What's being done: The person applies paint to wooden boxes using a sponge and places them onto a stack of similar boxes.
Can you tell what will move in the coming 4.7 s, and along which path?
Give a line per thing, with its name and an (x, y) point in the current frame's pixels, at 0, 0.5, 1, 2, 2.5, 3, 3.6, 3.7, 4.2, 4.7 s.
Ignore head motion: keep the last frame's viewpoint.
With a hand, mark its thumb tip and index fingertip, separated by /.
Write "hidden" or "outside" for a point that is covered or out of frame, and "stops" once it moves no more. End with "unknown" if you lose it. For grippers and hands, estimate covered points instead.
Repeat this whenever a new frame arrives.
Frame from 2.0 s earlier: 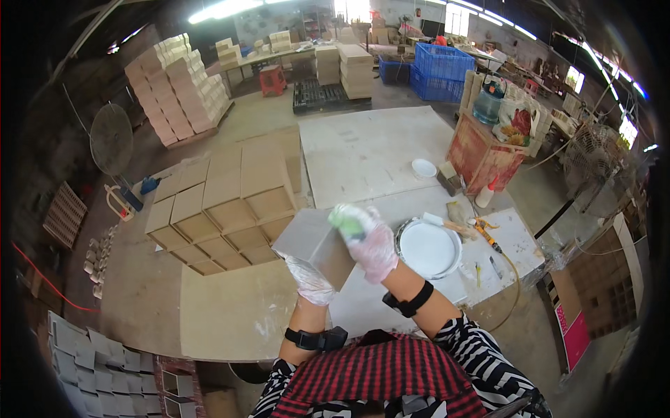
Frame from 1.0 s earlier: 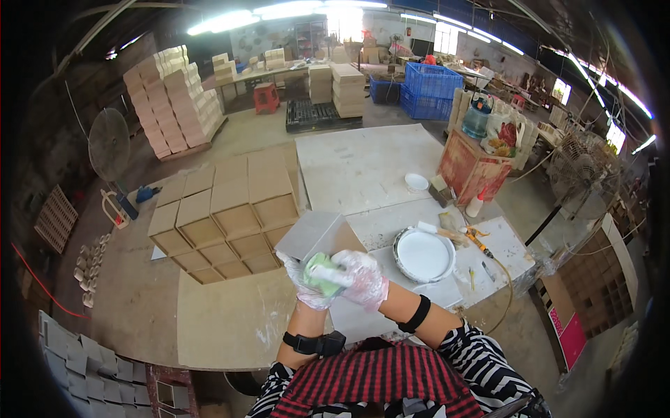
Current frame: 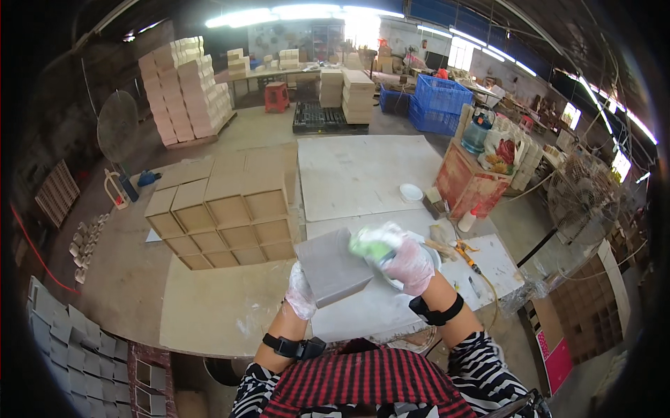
partly painted wooden box: (334, 265) (349, 257) (353, 270) (331, 244) (326, 242) (341, 251) (344, 258) (348, 272) stops
green sponge: (370, 246) (344, 287) (373, 233) (361, 253) (353, 258) (378, 237) (346, 278) (338, 262) (330, 231) (334, 280)
left hand: (312, 251)/(328, 245) (338, 251)/(353, 246) (337, 262)/(350, 256) (309, 237)/(333, 231) (304, 236)/(327, 229) (307, 238)/(336, 232) (327, 246)/(347, 246) (327, 247)/(347, 248) (335, 241)/(353, 243) unknown
right hand: (368, 259)/(359, 242) (354, 282)/(337, 270) (366, 222)/(362, 216) (364, 264)/(355, 245) (358, 267)/(347, 248) (376, 249)/(367, 231) (356, 283)/(340, 274) (347, 263)/(333, 251) (335, 248)/(326, 236) (342, 268)/(331, 260)

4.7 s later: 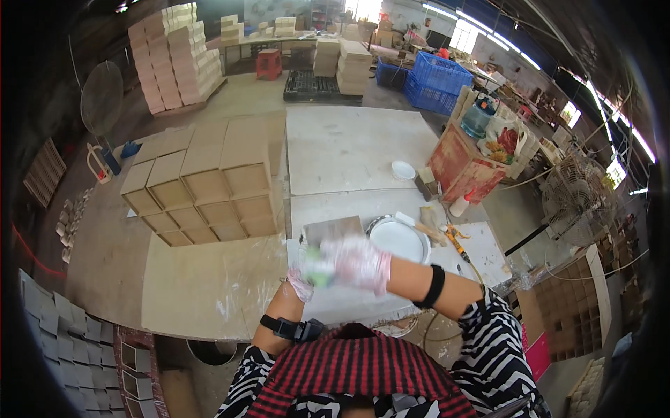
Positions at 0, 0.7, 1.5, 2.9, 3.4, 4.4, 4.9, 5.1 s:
partly painted wooden box: (335, 255) (329, 252) (323, 250) (326, 239) (345, 260) (318, 258) (317, 255) (321, 243)
green sponge: (316, 268) (337, 221) (339, 211) (325, 271) (330, 238) (400, 258) (423, 247) (423, 245)
right hand: (326, 254)/(313, 245) (346, 236)/(336, 227) (347, 222)/(336, 210) (337, 266)/(315, 255) (343, 243)/(332, 236) (415, 268)/(403, 257) (414, 237)/(410, 237) (419, 232)/(413, 228)

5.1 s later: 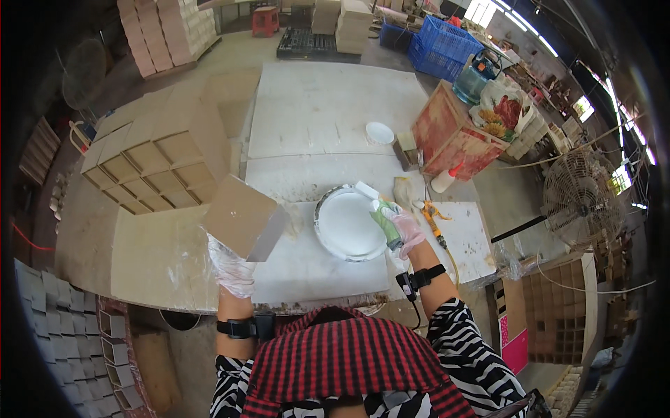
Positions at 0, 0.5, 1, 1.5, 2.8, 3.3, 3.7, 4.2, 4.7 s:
partly painted wooden box: (246, 218) (265, 221) (254, 222) (268, 238) (270, 241) (249, 215) (246, 218) (257, 233) hidden
green sponge: (385, 225) (313, 223) (252, 254) (275, 197) (278, 199) (296, 221) (306, 217) (279, 204) (262, 181)
left hand: (221, 222)/(231, 205) (216, 204)/(261, 195) (213, 203)/(255, 196) (230, 213)/(261, 204) (253, 211)/(275, 207) (224, 203)/(247, 191) (221, 201)/(243, 190) (234, 208)/(261, 201) unknown
right hand: (381, 209)/(377, 203) (321, 233)/(305, 211) (260, 256)/(240, 238) (259, 195)/(262, 177) (272, 193)/(265, 175) (288, 239)/(277, 211) (302, 234)/(289, 205) (287, 216)/(269, 193) (267, 207)/(248, 189)

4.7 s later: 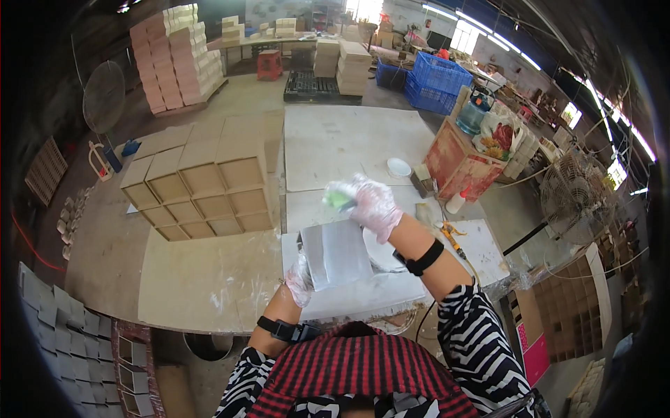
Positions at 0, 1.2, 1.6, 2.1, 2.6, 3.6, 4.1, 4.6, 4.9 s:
partly painted wooden box: hidden (331, 249) (322, 245) (321, 247) (326, 251) (320, 243) (309, 245) (310, 245) (302, 240)
green sponge: (339, 198) (360, 207) (358, 224) (341, 235) (324, 228) (323, 283) (331, 241) (336, 213) (346, 270)
right hand: (342, 219)/(328, 204) (355, 191)/(352, 182) (352, 211)/(349, 201) (349, 242)/(331, 225) (331, 243)/(313, 232) (332, 285)/(311, 274) (342, 251)/(321, 242) (345, 234)/(327, 216) (350, 273)/(333, 258)

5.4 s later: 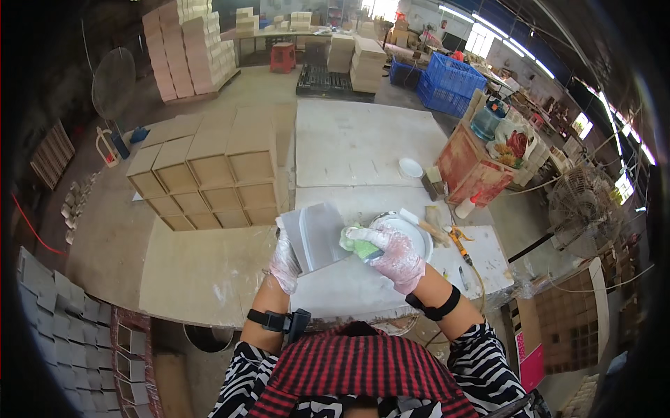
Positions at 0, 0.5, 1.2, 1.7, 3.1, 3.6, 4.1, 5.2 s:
partly painted wooden box: (314, 237) (327, 248) (327, 240) (325, 238) (327, 247) (333, 248) (338, 254) (340, 258)
green sponge: (362, 245) (329, 250) (313, 255) (312, 269) (350, 248) (340, 211) (339, 200) (347, 224)
left hand: (282, 214)/(318, 211) (306, 226)/(333, 228) (308, 228)/(331, 227) (315, 241)/(329, 238) (318, 234)/(330, 229) (317, 229)/(332, 227) (323, 235)/(336, 230) (322, 231)/(339, 232)
right hand: (357, 265)/(341, 246) (338, 249)/(319, 230) (321, 257)/(303, 241) (329, 265)/(307, 251) (357, 255)/(342, 234) (338, 217)/(330, 202) (337, 217)/(333, 205) (345, 241)/(338, 225)

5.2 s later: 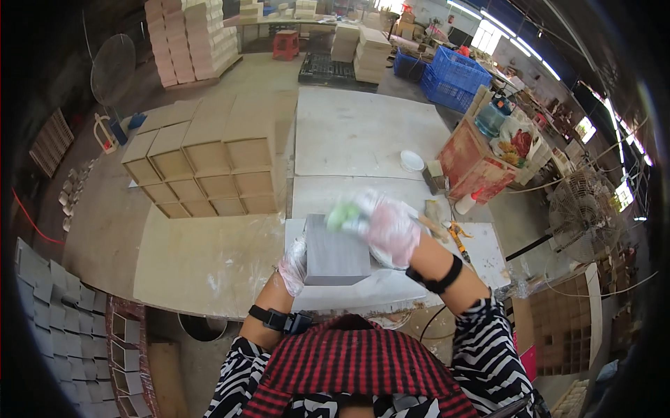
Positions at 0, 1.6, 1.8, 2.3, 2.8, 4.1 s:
partly painted wooden box: (336, 251) (330, 240) (326, 239) (332, 240) (340, 249) (328, 227)
green sponge: (344, 217) (374, 211) (384, 211) (333, 190) (324, 205) (375, 203)
right hand: (342, 235)/(335, 217) (383, 197)/(369, 197) (376, 205)/(371, 195) (333, 207)/(326, 192) (331, 225)/(309, 200) (383, 187)/(376, 178)

